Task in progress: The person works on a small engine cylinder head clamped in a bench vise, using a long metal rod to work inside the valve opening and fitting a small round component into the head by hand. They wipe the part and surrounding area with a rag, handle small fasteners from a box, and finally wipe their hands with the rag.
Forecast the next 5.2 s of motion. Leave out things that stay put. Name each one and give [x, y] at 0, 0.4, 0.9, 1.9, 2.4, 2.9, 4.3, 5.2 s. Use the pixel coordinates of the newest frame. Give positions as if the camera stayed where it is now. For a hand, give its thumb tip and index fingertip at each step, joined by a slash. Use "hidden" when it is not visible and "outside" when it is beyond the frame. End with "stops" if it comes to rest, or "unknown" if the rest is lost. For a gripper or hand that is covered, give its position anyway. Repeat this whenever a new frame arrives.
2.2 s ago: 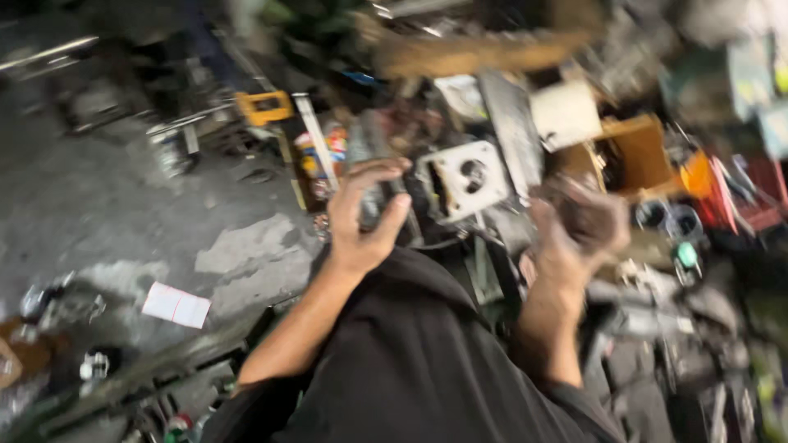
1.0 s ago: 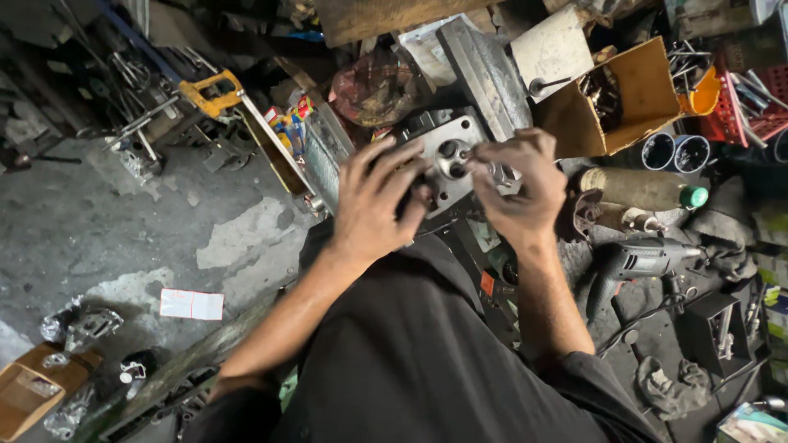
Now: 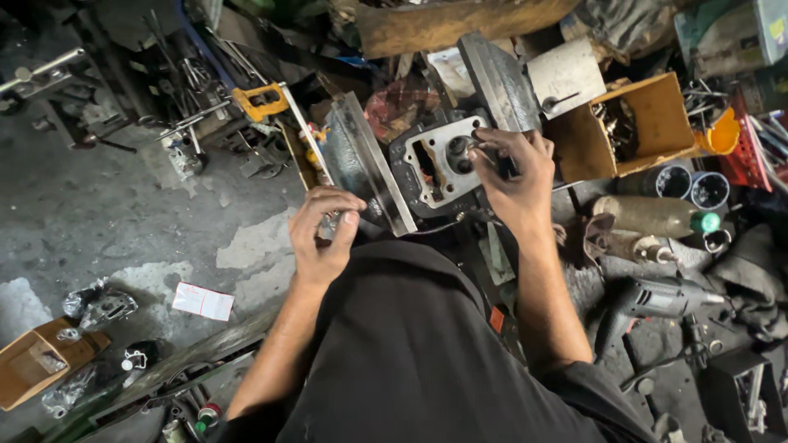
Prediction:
engine valve: [478, 148] [467, 154] [464, 158] hidden hidden hidden hidden hidden
left hand: [352, 209]/[349, 205] [363, 220]/[360, 212] [371, 217]/[368, 210] [460, 220]/[480, 154] [461, 217]/[487, 157] [461, 217]/[493, 172] [478, 220]/[486, 170] [486, 226]/[488, 169]
right hand: [473, 157]/[481, 132] [491, 166]/[472, 144] [491, 187]/[467, 160] [501, 189]/[482, 166] [493, 192]/[478, 172] [489, 190]/[470, 173] [480, 187]/[464, 179] [485, 172]/[467, 170]

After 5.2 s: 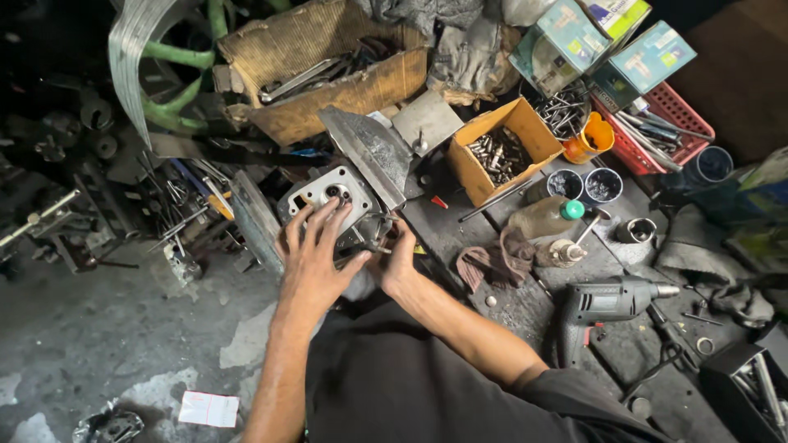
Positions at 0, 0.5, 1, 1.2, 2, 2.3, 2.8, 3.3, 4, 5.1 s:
long thin metal rod: [495, 199] [495, 199] [462, 217] [448, 224] [393, 254] [399, 238] hidden hidden hidden hidden
left hand: [368, 257]/[348, 206] [367, 259]/[356, 204] [360, 261]/[352, 216] [360, 255]/[353, 214] [360, 262]/[356, 222] [357, 258]/[355, 215] [349, 251]/[350, 196] [352, 253]/[356, 197] [335, 255]/[364, 194] [331, 239]/[357, 163]
right hand: [394, 215]/[378, 217] [397, 220]/[376, 217] [470, 241]/[471, 212] [475, 226]/[477, 207] [398, 280]/[396, 260] [395, 245]/[392, 236] [376, 232]/[370, 220] [374, 233]/[364, 228] [366, 231]/[357, 222] [335, 236]/[334, 196]

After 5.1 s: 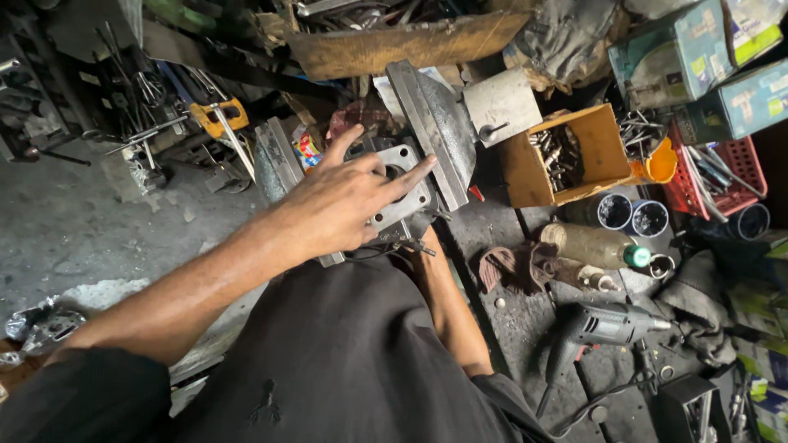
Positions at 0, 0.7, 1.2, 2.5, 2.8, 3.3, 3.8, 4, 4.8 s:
pinkish-brown rag: [517, 266] [517, 266] [517, 266] [402, 370] [418, 376] [483, 409] [462, 390] [458, 371] [401, 318]
left hand: [371, 228]/[431, 152] [382, 232]/[399, 183] [343, 288]/[363, 252] [340, 411]/[382, 374] outside/[440, 428] [448, 431]/[467, 421] [444, 431]/[461, 414] [412, 416]/[426, 397] [348, 367]/[362, 353]
right hand: [358, 208]/[366, 162] [394, 223]/[393, 197] [426, 247]/[426, 234] [391, 427]/[421, 395] outside/[445, 433] outside [473, 441]/[474, 419] [479, 413]/[493, 391] [450, 316]/[463, 308]

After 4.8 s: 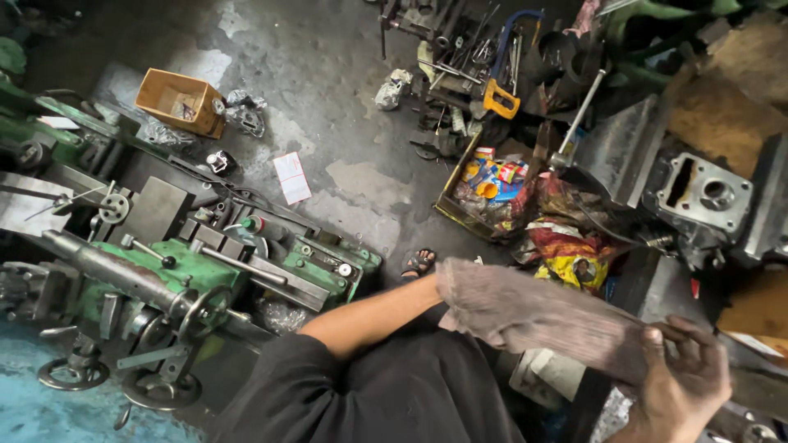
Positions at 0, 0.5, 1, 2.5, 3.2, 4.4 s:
pinkish-brown rag: [542, 317] [513, 283] [510, 282] [476, 271] [418, 178] [489, 276]
left hand: [521, 290]/[530, 296] [516, 257]/[524, 267] [528, 261]/[539, 274] [491, 266]/[488, 241] [430, 154]/[435, 129] [517, 263]/[529, 259]
right hand: [645, 334]/[673, 335] [616, 292]/[638, 280] [533, 291]/[566, 229] [490, 315]/[490, 242] [666, 339]/[618, 271] [513, 294]/[535, 240]

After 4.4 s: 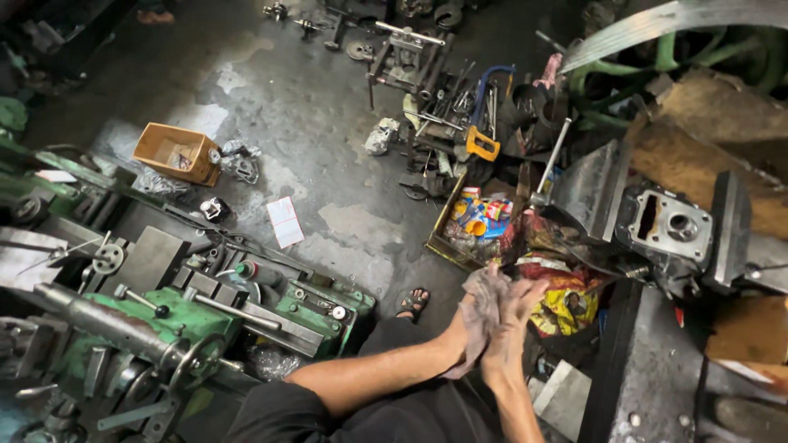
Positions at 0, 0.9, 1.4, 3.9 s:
pinkish-brown rag: [480, 314] [433, 264] [522, 320] [489, 297]
left hand: [506, 300]/[517, 295] [453, 238]/[462, 219] [561, 361]/[578, 330] [504, 283]/[503, 275]
right hand: [503, 332]/[521, 277] [513, 316]/[516, 286] [516, 343]/[527, 318] unknown

